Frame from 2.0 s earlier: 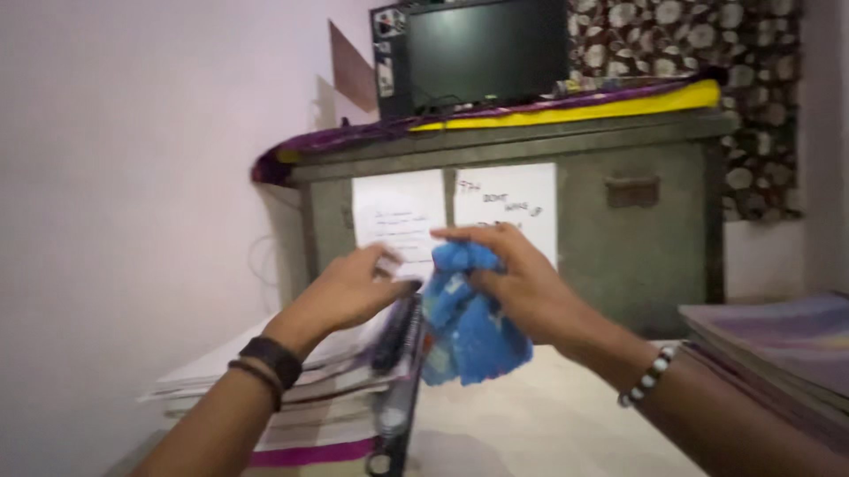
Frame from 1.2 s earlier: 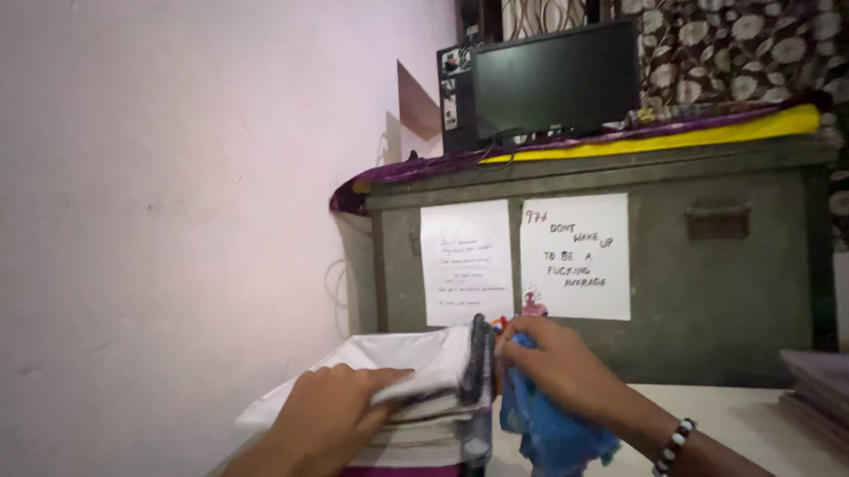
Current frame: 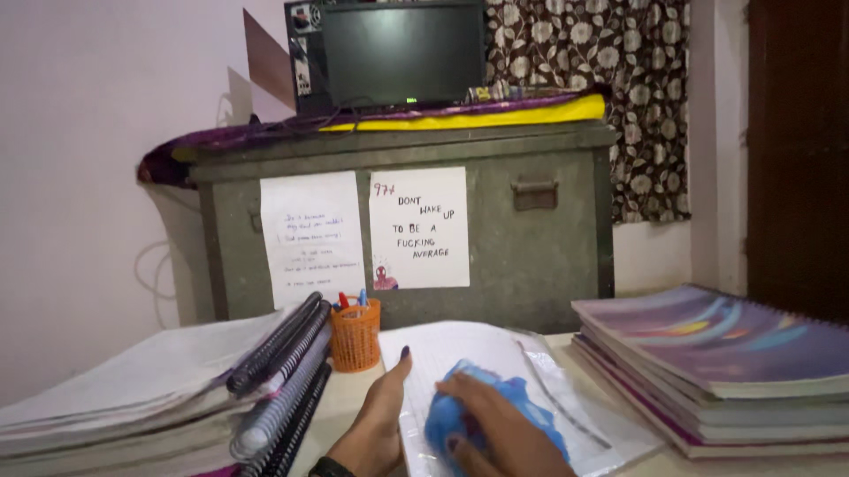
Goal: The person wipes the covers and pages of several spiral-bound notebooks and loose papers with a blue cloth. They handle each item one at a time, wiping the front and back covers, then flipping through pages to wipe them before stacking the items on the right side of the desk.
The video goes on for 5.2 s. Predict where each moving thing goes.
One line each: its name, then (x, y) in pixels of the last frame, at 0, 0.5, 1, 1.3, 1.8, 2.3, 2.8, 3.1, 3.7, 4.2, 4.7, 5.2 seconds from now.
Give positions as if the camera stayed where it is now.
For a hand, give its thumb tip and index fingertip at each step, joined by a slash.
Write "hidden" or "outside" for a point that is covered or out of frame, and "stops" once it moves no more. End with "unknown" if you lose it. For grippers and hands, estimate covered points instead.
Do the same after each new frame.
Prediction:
blue patterned cloth: (488, 408) (548, 386) (464, 381) (438, 456) (570, 366) (442, 433) (510, 434) (473, 439) (550, 281) (584, 290) (580, 259) (610, 365)
plastic-wrapped pack of lined paper: (497, 391) (499, 439) (533, 427) (526, 422) (521, 437) (533, 444) (518, 436) (525, 438) (501, 396) (519, 395) (489, 334) (496, 374)
left hand: (406, 359)/(443, 366) (422, 367)/(427, 410) (389, 358)/(412, 389) (381, 357)/(401, 377) (426, 381)/(435, 406) (389, 358)/(429, 373) (429, 366)/(445, 400) (421, 355)/(457, 380) (452, 376)/(443, 358) (460, 390)/(467, 344) (453, 379)/(408, 345) (411, 384)/(379, 370)
right hand: (457, 442)/(447, 387) (499, 401)/(494, 375) (413, 365)/(412, 345) (445, 476)/(413, 428) (554, 321)/(566, 317) (429, 433)/(444, 373) (510, 436)/(514, 392) (468, 456)/(482, 398) (543, 285)/(546, 236) (574, 307)/(568, 256) (581, 266)/(591, 230) (612, 368)/(601, 325)

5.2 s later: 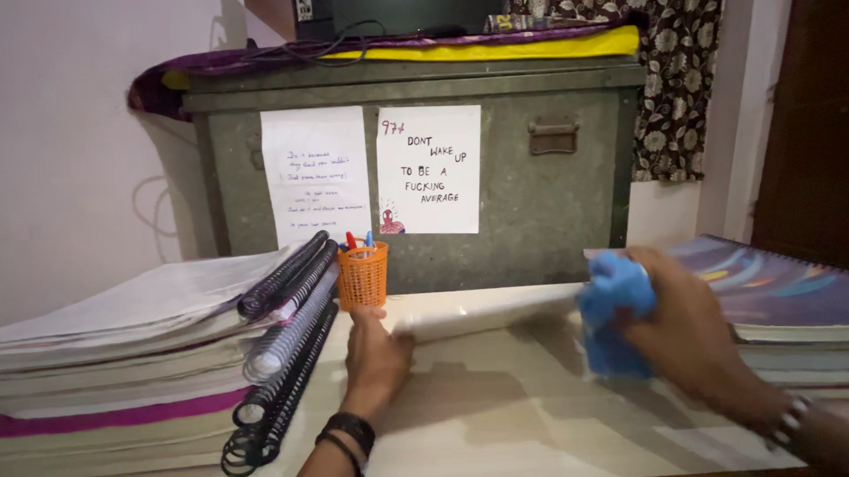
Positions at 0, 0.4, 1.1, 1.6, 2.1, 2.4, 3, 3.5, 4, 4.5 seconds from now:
blue patterned cloth: (614, 311) (660, 389) (460, 404) (530, 336) (435, 419) (537, 418) (496, 342) (461, 421) (521, 384) (532, 372)
plastic-wrapped pack of lined paper: (497, 314) (503, 373) (537, 378) (512, 380) (536, 373) (521, 379) (525, 382) (532, 377) (516, 381) (511, 380)
left hand: (408, 325)/(377, 310) (403, 322)/(405, 334) (390, 301)/(398, 341) (392, 304)/(395, 342) (382, 298)/(387, 333) (395, 304)/(384, 335) (400, 309)/(381, 335) (385, 301)/(375, 333) (397, 301)/(379, 330) (417, 318)/(369, 323)
right hand: (615, 315)/(609, 272) (624, 383)/(628, 324) (438, 369)/(427, 350) (516, 317)/(535, 308) (418, 411)/(415, 362) (528, 401)/(512, 383) (481, 329)/(492, 311) (425, 402)/(415, 351) (500, 367)/(495, 347) (516, 355)/(558, 363)

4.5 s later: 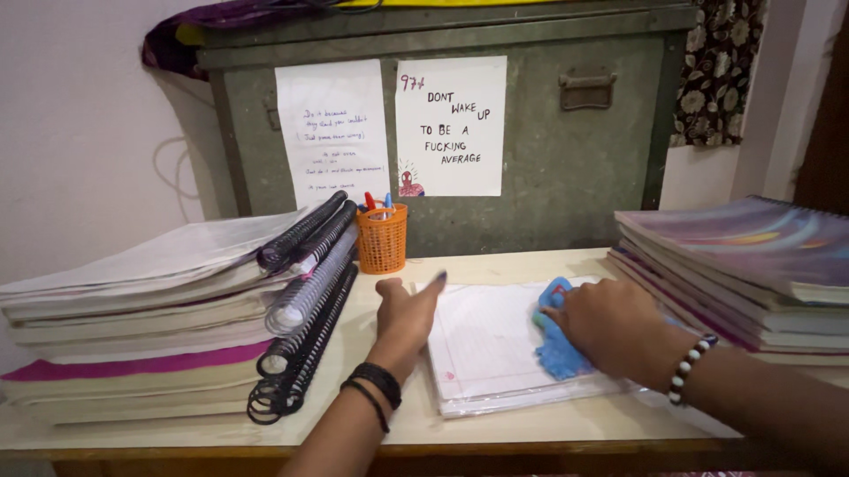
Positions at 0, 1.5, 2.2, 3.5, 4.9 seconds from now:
blue patterned cloth: (560, 334) (605, 373) (554, 293) (818, 175) (758, 259)
plastic-wrapped pack of lined paper: (537, 342) (545, 314) (528, 321) (715, 221) outside
left hand: (441, 278)/(393, 284) (464, 329)/(478, 303) (475, 333)/(459, 338) (648, 246)/(628, 241) (779, 339)/(751, 277)
right hand: (544, 317)/(587, 325) (576, 351)/(597, 336) (545, 289)/(565, 273) (803, 158)/(833, 172) (747, 224)/(754, 194)

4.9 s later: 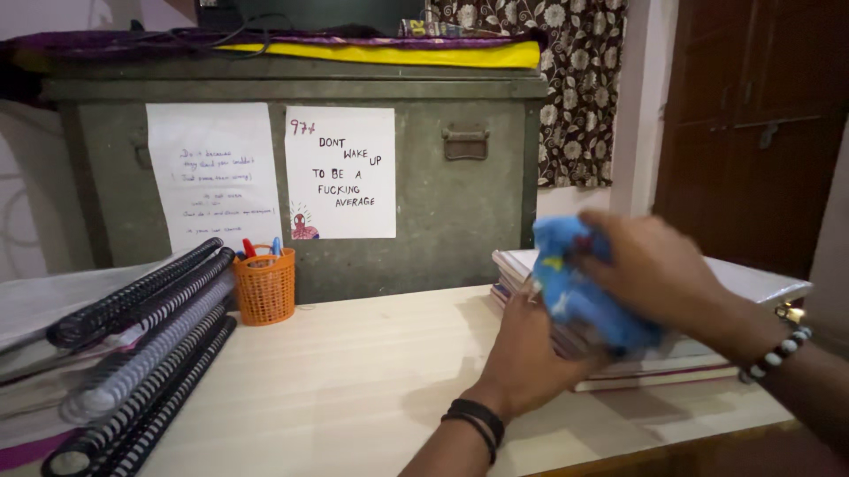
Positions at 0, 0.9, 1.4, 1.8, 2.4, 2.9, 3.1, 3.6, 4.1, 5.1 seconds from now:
blue patterned cloth: (584, 289) (784, 342) (758, 321) outside outside outside (825, 201) (644, 286) (523, 285) (228, 302)
plastic-wrapped pack of lined paper: (650, 281) (628, 280) (612, 271) (619, 273) (635, 275) (652, 275) (654, 273) (622, 258) (611, 275) (611, 275)
clear sleeve with handwritten sheets: (60, 298) (60, 298) (60, 298) (60, 298) (60, 298) (60, 298) (60, 298) (60, 298) (60, 298) outside
left hand: (600, 358)/(579, 305) (588, 306)/(595, 291) (571, 308)/(592, 289) (560, 311)/(586, 301) (585, 325)/(618, 302) (584, 319)/(614, 296) (561, 323)/(600, 289) (569, 331)/(603, 301) (448, 269)/(450, 233) (26, 285)/(98, 247)
right hand: (572, 260)/(578, 234) (724, 332)/(694, 292) (722, 286)/(694, 271) (729, 306)/(707, 281) (778, 294)/(755, 269) (784, 264)/(749, 251) (813, 181)/(806, 171) (639, 288)/(621, 262) (484, 257)/(498, 253) (180, 264)/(176, 245)

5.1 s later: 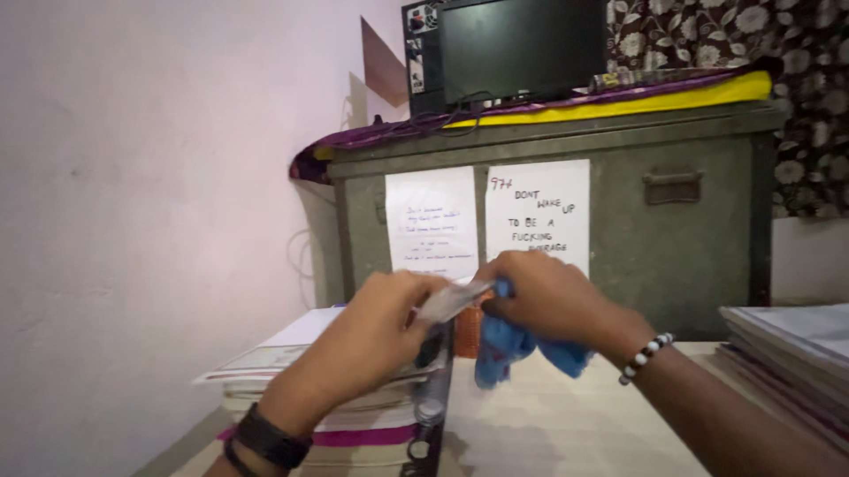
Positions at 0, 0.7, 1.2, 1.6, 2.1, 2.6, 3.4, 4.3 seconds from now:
blue patterned cloth: (517, 338) (728, 282) (644, 420) (639, 407) (645, 397) (585, 438) (802, 456) (624, 418)
clear sleeve with handwritten sheets: (444, 302) (686, 368) (661, 457) (646, 456) (675, 465) (683, 461) (671, 460) (688, 457)
left hand: (440, 315)/(468, 293) (541, 301)/(538, 298) (542, 397)/(526, 382) (544, 398)/(540, 390) (546, 396)/(545, 391) (532, 373)/(532, 387) (552, 380)/(546, 378) (538, 341)/(530, 363)
right hand: (487, 305)/(479, 290) (753, 207)/(779, 177) (639, 436)/(626, 385) (654, 450)/(611, 413) (608, 403)/(597, 388) outside/(549, 465) outside (564, 392)/(554, 358)

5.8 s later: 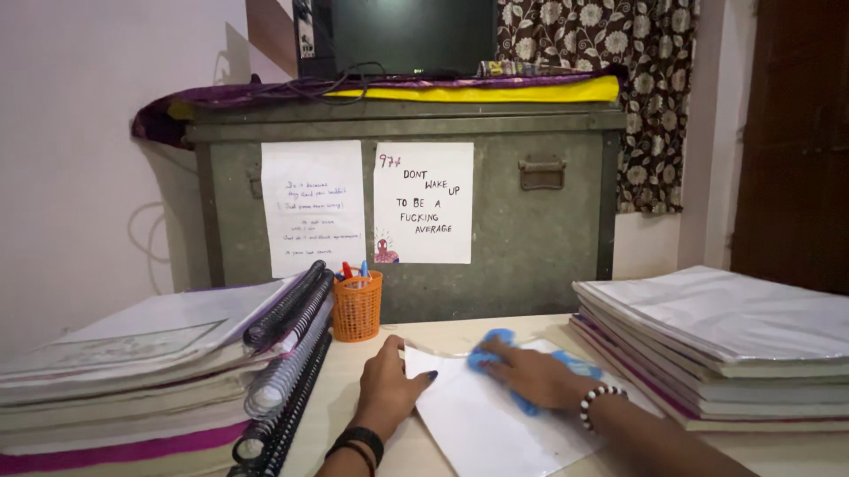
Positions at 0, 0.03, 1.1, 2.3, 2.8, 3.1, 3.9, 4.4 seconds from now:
blue patterned cloth: (517, 360) (511, 364) (577, 402) (608, 309) (565, 368) (565, 355) (546, 372) (452, 400)
clear sleeve with handwritten sheets: (511, 404) (511, 404) (498, 386) (482, 355) (465, 362) (475, 332) (476, 380) (495, 397)
left hand: (433, 376)/(408, 353) (432, 374)/(407, 351) (445, 370)/(414, 337) (392, 348)/(416, 329) (391, 309)/(401, 308) (367, 310)/(399, 293) (438, 371)/(424, 331) (396, 320)/(397, 351)
right hand: (486, 366)/(485, 351) (479, 370)/(476, 354) (546, 416)/(536, 373) (587, 323)/(604, 285) (540, 393)/(548, 319) (542, 390)/(537, 356) (520, 372)/(514, 352) (420, 369)/(403, 355)

